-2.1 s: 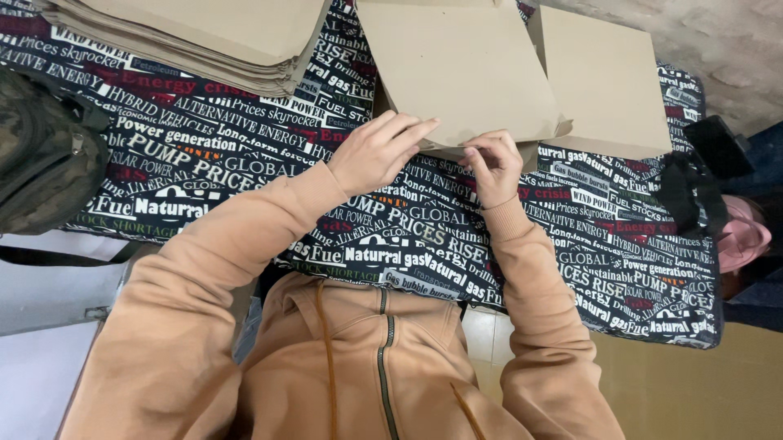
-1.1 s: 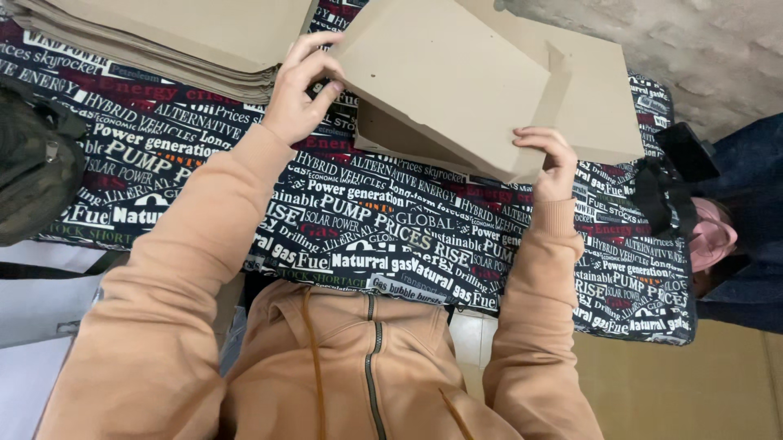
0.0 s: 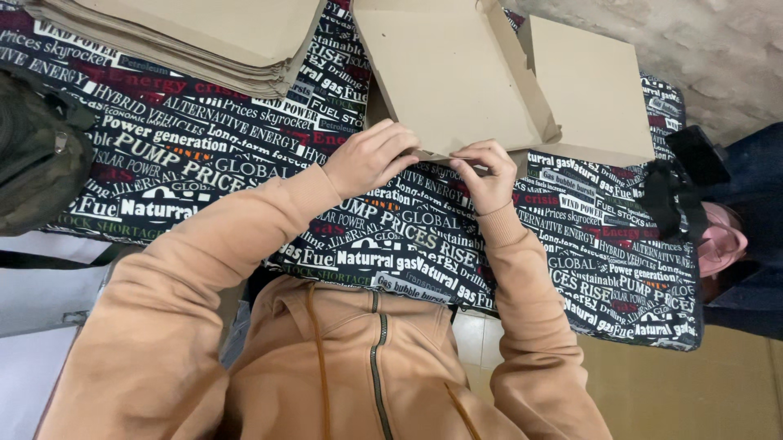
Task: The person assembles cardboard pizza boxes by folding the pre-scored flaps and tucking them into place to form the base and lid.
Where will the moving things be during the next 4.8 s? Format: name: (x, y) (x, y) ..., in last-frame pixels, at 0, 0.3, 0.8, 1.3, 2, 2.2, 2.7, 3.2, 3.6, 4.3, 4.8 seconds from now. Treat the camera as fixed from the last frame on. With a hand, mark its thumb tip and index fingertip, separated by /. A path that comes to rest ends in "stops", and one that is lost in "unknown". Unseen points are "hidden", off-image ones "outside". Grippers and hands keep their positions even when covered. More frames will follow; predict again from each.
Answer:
brown cardboard pizza box lid: (453, 76) (454, 76) (456, 74) (439, 62) (440, 91) (439, 89) (467, 86) (466, 88) (467, 90) (463, 85) (504, 68)
left hand: (419, 155)/(421, 147) (419, 157)/(429, 142) (411, 158)/(418, 149) (374, 98)/(376, 92) (329, 62)/(342, 60) (328, 66)/(343, 57) (420, 162)/(420, 146) (414, 153)/(419, 154) (414, 157)/(425, 151) (416, 154)/(412, 149) (402, 139)/(399, 106)
right hand: (449, 157)/(455, 151) (447, 159)/(452, 154) (453, 156)/(458, 146) (498, 143)/(506, 138) (492, 165)/(480, 159) (477, 174)/(475, 165) (449, 159)/(455, 155) (443, 163)/(445, 161) (438, 168)/(439, 164) (453, 162)/(459, 151) (544, 137)/(551, 143)

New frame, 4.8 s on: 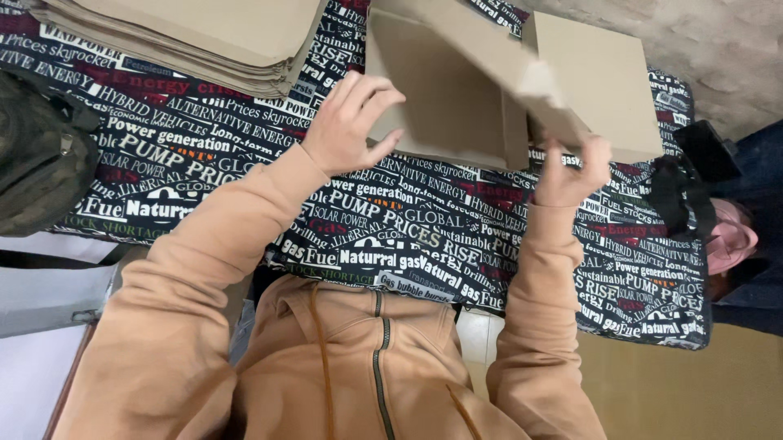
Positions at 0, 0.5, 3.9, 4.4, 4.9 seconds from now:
brown cardboard pizza box lid: (508, 64) (657, 73) hidden hidden (473, 73)
brown cardboard pizza box base tray: (443, 90) (438, 103) (420, 137) (426, 131) (428, 128)
left hand: (405, 136)/(401, 103) (393, 187)/(385, 180) unknown
right hand: (549, 133)/(556, 139) (681, 149)/(676, 117) (501, 151)/(503, 150) (502, 140)/(499, 136) (502, 138)/(506, 138)

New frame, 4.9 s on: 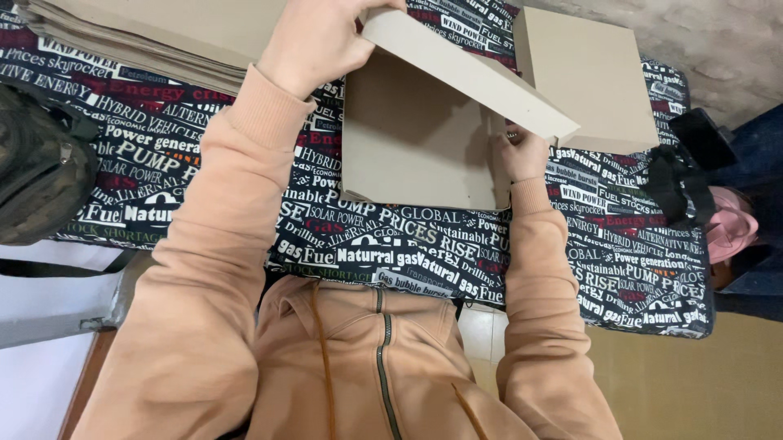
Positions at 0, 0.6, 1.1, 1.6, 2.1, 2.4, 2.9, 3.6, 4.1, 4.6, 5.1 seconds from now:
brown cardboard pizza box lid: (462, 71) (431, 122) (434, 128) (429, 132) (431, 131) (433, 130) (433, 130) (432, 131) (435, 134) stops
left hand: (358, 32)/(398, 8) (351, 158)/(373, 149) (383, 195)/(376, 174) (373, 211)/(373, 183) (377, 211)/(378, 181) (379, 212)/(376, 182) (380, 213)/(376, 182) (382, 215)/(377, 182) (379, 219)/(378, 187) (365, 223)/(376, 195) (359, 221)/(375, 199)
right hand: (498, 135)/(502, 134) (536, 160)/(527, 144) (514, 197)/(530, 157) (517, 194)/(522, 171) (526, 212)/(534, 172) (528, 205)/(536, 173) (523, 212)/(537, 173) (531, 206)/(533, 180) (535, 198)/(537, 178) (529, 202)/(531, 180) (528, 201)/(530, 180)

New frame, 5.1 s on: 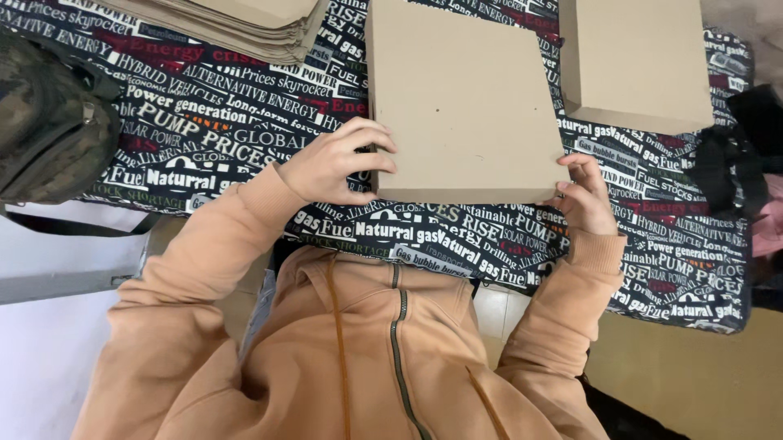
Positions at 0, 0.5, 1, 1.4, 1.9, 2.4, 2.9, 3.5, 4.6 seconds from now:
brown cardboard pizza box lid: (462, 105) (460, 104) (457, 100) (482, 90) (484, 88) (485, 88) (487, 88) (486, 92) (469, 75)
left hand: (375, 193)/(392, 171) (381, 197)/(395, 158) (379, 183)/(403, 150) (444, 179)/(449, 140) (427, 145)/(411, 117) (425, 98)/(409, 94) (427, 96)/(417, 98) (438, 123)/(416, 117) (422, 112)/(400, 57)
right hand: (556, 180)/(560, 157) (541, 186)/(550, 159) (525, 188)/(543, 150) (480, 191)/(493, 152) (465, 191)/(477, 166) (466, 191)/(482, 168) (468, 191)/(485, 168) (464, 194)/(478, 172) (546, 137)/(560, 129)

